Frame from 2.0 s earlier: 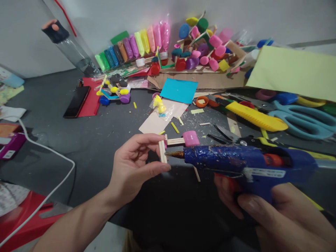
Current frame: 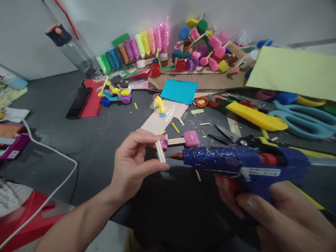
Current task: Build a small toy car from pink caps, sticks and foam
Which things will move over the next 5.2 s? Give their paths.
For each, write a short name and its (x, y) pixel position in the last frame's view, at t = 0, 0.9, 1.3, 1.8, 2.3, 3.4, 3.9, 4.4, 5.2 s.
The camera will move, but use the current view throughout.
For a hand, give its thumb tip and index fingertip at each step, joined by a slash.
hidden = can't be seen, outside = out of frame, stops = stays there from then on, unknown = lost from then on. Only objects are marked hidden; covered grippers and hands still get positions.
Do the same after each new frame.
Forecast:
blue hot glue gun: (256, 168) (256, 169) (256, 163) (179, 142) (97, 133) (111, 136) stops
bundle of short wooden sticks: (161, 151) (159, 149) (157, 147) (161, 228) (121, 193) (188, 176) (185, 174) (183, 176) (184, 177)
single short wooden stick: (198, 175) (198, 175) (198, 175) hidden hidden (197, 174) (193, 174) (190, 178) (188, 178)
left hand: (173, 165)/(158, 140) (170, 163)/(156, 140) (167, 160)/(156, 138) (188, 242)/(165, 211) unknown
right hand: (231, 187)/(219, 191) (231, 186)/(218, 189) (232, 182)/(222, 187) (165, 154)/(176, 170) (88, 161)/(99, 159) (197, 180)/(192, 168) (193, 179)/(188, 169) (192, 182)/(192, 171) (190, 179)/(189, 174)

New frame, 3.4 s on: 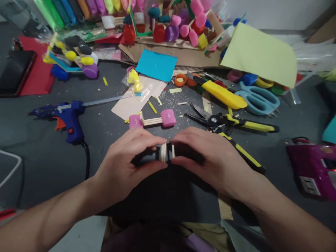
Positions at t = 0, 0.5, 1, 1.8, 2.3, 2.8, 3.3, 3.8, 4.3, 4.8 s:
single short wooden stick: (173, 151) (170, 151) (168, 155) (165, 156) (165, 156) hidden hidden hidden hidden hidden
left hand: (166, 159)/(166, 143) (162, 159)/(166, 147) (160, 160)/(160, 148) (161, 157)/(161, 155) (160, 158)/(158, 154) (161, 160)/(160, 157) (161, 158)/(159, 159) (158, 161)/(160, 153) (162, 160)/(159, 158) (161, 161)/(161, 157)
right hand: (173, 156)/(169, 145) (169, 155)/(165, 147) (169, 158)/(169, 149) (167, 156)/(166, 152) (164, 160)/(165, 152) (162, 159)/(166, 155) (162, 158)/(167, 157) (167, 159)/(169, 150) (164, 158)/(166, 153) (163, 158)/(167, 157)

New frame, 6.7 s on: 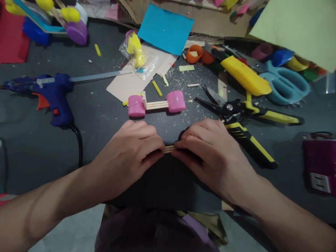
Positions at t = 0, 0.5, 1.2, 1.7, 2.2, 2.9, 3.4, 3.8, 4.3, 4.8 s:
blue hot glue gun: (51, 92) (51, 92) (51, 92) (51, 92) (51, 92) (51, 92) (44, 92) (44, 57) hidden (312, 72)
bundle of short wooden sticks: (170, 149) (168, 150) (174, 154) (182, 150) (172, 154) hidden hidden hidden hidden (131, 85)
left hand: (164, 149)/(160, 153) (160, 152)/(161, 147) (169, 159)/(170, 156) (160, 135)/(163, 134) (179, 160)/(170, 162) unknown
right hand: (174, 147)/(181, 152) (178, 147)/(177, 149) (181, 153)/(180, 158) (188, 144)/(187, 148) (194, 144)/(177, 141) (112, 145)/(109, 147) (34, 110)/(53, 98) unknown

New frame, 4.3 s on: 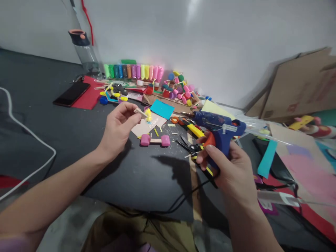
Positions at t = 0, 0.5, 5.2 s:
blue hot glue gun: (220, 131) (204, 138) hidden
bundle of short wooden sticks: (141, 113) (148, 131) (152, 138)
left hand: (142, 117)/(139, 115) (149, 132)/(147, 132) (152, 139)/(153, 138)
right hand: (205, 143)/(204, 143) (190, 148)/(194, 146) unknown

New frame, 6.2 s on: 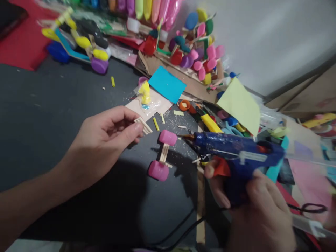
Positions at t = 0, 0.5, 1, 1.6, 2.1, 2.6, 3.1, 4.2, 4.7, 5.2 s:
blue hot glue gun: (240, 160) (134, 127) (28, 92) (66, 109) stops
bundle of short wooden sticks: (144, 125) hidden hidden (214, 148) (179, 152) (167, 152) (164, 151) (165, 152) (166, 152) (168, 153)
toy car frame of pink caps and sticks: (164, 154) (164, 154) (164, 154) (164, 154) (164, 156) (161, 161) (159, 161) (160, 162) stops

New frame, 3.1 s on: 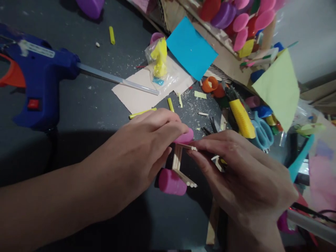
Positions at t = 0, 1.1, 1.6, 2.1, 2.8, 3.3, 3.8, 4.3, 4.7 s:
bundle of short wooden sticks: (186, 146) (190, 148) (191, 149) (193, 150) (191, 148) (197, 150) (193, 153) (193, 145) (193, 145)
toy car frame of pink caps and sticks: (177, 159) (181, 161) (185, 165) (184, 164) (183, 164) (190, 165) (185, 168) (180, 144) (181, 143)
left hand: (176, 146)/(198, 145) (164, 142)/(194, 132) (184, 146)/(190, 145) (188, 148)/(189, 146) (190, 147)/(191, 146) (186, 186)/(186, 148) (165, 179)/(174, 162) (154, 140)/(155, 127) (160, 138)/(158, 125)
right hand: (190, 152)/(184, 146) (203, 146)/(204, 142) (195, 155)/(192, 151) (196, 150)/(190, 147) (196, 149)/(189, 150) (211, 147)/(196, 120) (199, 149)/(182, 130) (197, 152)/(200, 140) (191, 155)/(200, 134)

